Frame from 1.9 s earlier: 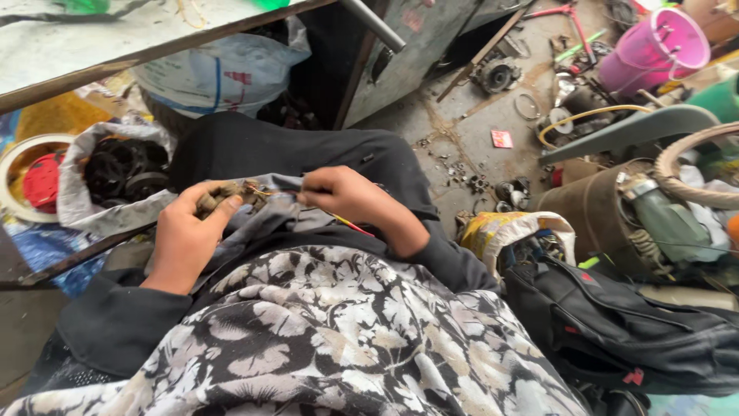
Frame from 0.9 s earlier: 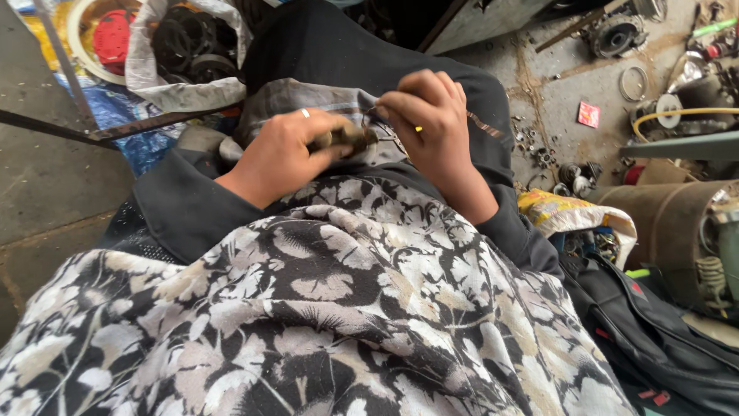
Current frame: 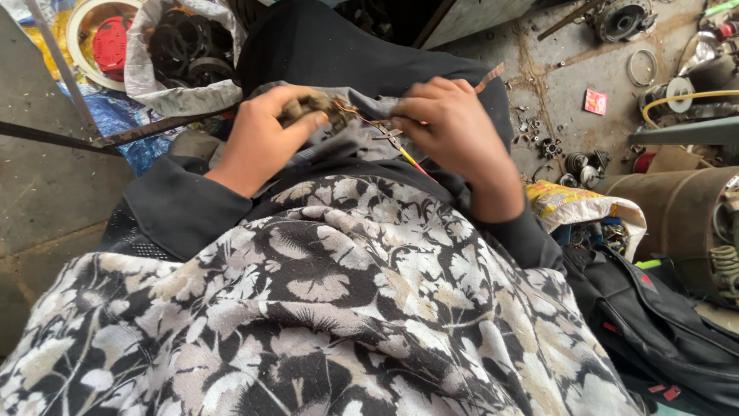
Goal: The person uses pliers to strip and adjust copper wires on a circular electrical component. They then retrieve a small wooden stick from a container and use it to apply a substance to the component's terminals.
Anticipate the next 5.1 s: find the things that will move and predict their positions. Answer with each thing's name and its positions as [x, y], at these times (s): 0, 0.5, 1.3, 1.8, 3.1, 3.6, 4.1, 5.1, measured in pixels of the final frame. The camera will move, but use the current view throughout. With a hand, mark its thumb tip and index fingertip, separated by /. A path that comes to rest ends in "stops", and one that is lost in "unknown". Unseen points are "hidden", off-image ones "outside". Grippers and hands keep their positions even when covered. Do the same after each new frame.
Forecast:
circular motor stator with copper windings: [316, 112] [321, 110] [331, 135] [324, 119] [345, 154] [346, 157] [324, 121] [320, 121]
twisted copper wire strand: [483, 83] [458, 86] [448, 117] [472, 144] [479, 120] [480, 133] [503, 163] [442, 111]
left hand: [322, 121]/[320, 100] [324, 120]/[320, 102] [339, 150]/[342, 128] [330, 129]/[325, 108] [350, 166]/[352, 144] [351, 169]/[351, 145] [332, 128]/[328, 107] [329, 130]/[323, 110]
right hand: [398, 126]/[394, 115] [368, 134]/[362, 117] [378, 119]/[358, 99] [368, 125]/[373, 111] [383, 116]/[376, 107] [377, 121]/[372, 108] [384, 132]/[383, 122] [366, 121]/[345, 108]

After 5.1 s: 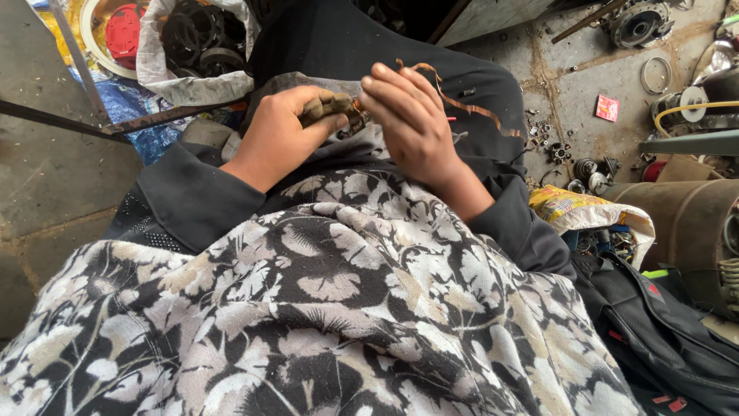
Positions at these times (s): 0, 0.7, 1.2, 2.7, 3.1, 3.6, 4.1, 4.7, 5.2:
circular motor stator with copper windings: [335, 111] [335, 109] [319, 91] [349, 126] [342, 103] [330, 82] [328, 89] [339, 136] [300, 96]
twisted copper wire strand: [460, 105] [478, 125] [487, 123] [481, 100] [486, 144] [481, 134] [480, 144] [485, 146] [454, 131]
left hand: [344, 121]/[338, 100] [345, 122]/[346, 103] [322, 98]/[322, 86] [356, 137]/[360, 113] [347, 114]/[349, 94] [338, 89]/[330, 73] [336, 98]/[332, 80] [339, 153]/[349, 130] [317, 102]/[303, 86]
right hand: [382, 112]/[362, 98] [386, 103]/[371, 88] [387, 113]/[372, 99] [386, 136]/[371, 106] [378, 112]/[379, 99] [380, 115]/[377, 107] [370, 115]/[366, 103] [371, 125]/[367, 115] [344, 132]/[346, 99]

